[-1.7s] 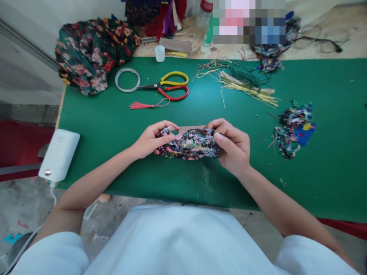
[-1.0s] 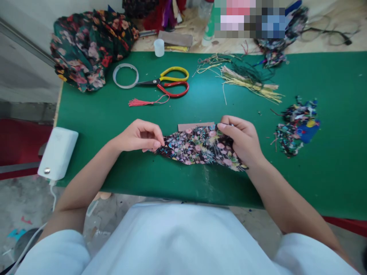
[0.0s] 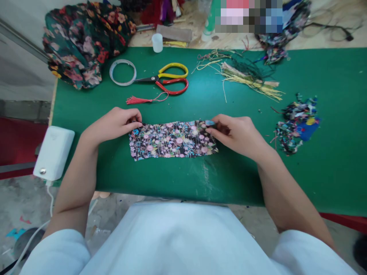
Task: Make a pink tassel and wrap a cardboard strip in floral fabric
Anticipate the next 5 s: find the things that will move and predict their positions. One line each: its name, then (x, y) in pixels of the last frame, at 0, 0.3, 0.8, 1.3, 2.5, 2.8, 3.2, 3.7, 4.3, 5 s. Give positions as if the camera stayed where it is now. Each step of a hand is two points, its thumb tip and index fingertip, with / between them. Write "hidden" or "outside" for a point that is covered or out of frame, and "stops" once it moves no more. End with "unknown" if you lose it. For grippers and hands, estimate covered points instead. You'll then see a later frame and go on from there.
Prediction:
brown cardboard strip: hidden hidden hidden (215, 117) (195, 124) stops
left hand: (142, 125)/(139, 125) (139, 120)/(135, 122) (151, 118)/(150, 118) (177, 153)/(187, 137) (187, 134)/(185, 122) (185, 133)/(184, 122) (183, 131)/(184, 122) stops
right hand: (208, 130)/(209, 129) (213, 131)/(207, 121) (211, 131)/(213, 124) (224, 122)/(235, 119) (215, 121)/(212, 119) (216, 121)/(214, 122) (217, 121)/(214, 122) (218, 120)/(214, 119) (214, 122)/(208, 121) (211, 125)/(208, 125)

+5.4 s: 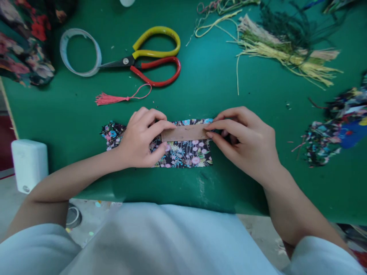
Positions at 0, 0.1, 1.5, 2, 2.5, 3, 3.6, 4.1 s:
left hand: (166, 141)/(174, 127) (169, 142)/(172, 126) (170, 138)/(169, 127) (170, 138)/(169, 128) (169, 138)/(168, 128) (169, 138)/(169, 128) (170, 144)/(186, 134) (178, 163)/(187, 135)
right hand: (211, 131)/(205, 130) (211, 131)/(205, 130) (216, 127)/(211, 129) (218, 132)/(210, 129) (215, 132)/(213, 135) (224, 125)/(217, 129) (209, 138)/(206, 141) (182, 103)/(181, 105)

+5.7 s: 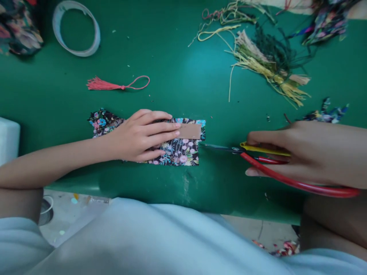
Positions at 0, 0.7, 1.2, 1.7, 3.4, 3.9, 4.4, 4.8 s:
scissors with red and yellow handles: (265, 158) (260, 156) (259, 155) (258, 155) (251, 154) (252, 154) (253, 155) (255, 156)
left hand: (165, 152)/(179, 135) (163, 149)/(181, 135) (164, 149)/(183, 136) (164, 148)/(180, 136) (164, 147)/(180, 136) (163, 147)/(180, 136) (164, 148)/(179, 135) (165, 164)/(182, 143)
right hand: (245, 168)/(256, 155) (241, 166)/(256, 159) (242, 164)/(251, 156) (238, 161)/(248, 155) (230, 174)/(247, 154) unknown

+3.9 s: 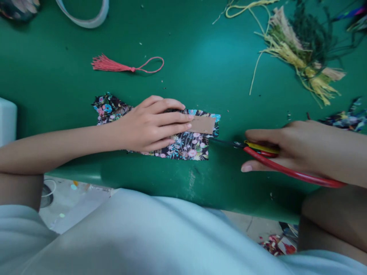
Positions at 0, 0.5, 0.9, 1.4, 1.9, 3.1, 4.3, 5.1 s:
scissors with red and yellow handles: (267, 154) (268, 154) (270, 156) (269, 155) (264, 153) (263, 154) (262, 152) (254, 154)
left hand: (173, 139)/(192, 129) (173, 141)/(190, 129) (173, 157)/(193, 137) (171, 159)/(193, 137) (172, 158)/(193, 138) (171, 157)/(194, 138) stops

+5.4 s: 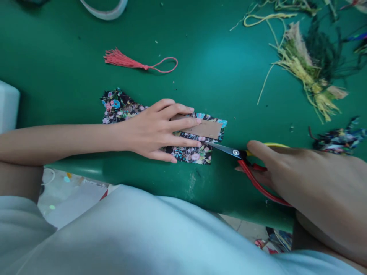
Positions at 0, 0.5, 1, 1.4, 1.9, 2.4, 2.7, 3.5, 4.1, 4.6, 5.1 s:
right hand: (275, 157)/(262, 163) (234, 168)/(258, 164) (231, 164)/(248, 155) (244, 158)/(253, 163) (254, 159)/(256, 168) (229, 161)/(246, 157) (231, 163)/(247, 153) (260, 152)/(251, 152) (223, 166)/(246, 151) (221, 168)/(244, 154) (222, 167)/(245, 152)

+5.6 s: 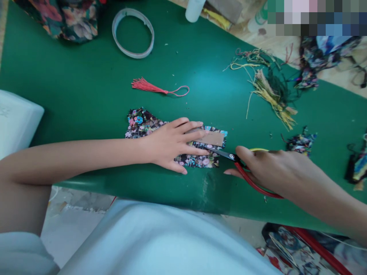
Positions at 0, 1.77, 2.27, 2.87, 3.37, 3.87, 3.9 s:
scissors with red and yellow handles: (249, 164) (254, 157) (252, 159) (250, 162) (247, 165) stops
left hand: (185, 170)/(206, 152) (186, 174)/(207, 152) (186, 173)/(208, 152) (186, 173)/(206, 152) (186, 172)/(205, 152) (191, 144)/(210, 135) (192, 144)/(209, 133)
right hand: (228, 167)/(246, 160) (243, 159)/(231, 158) unknown

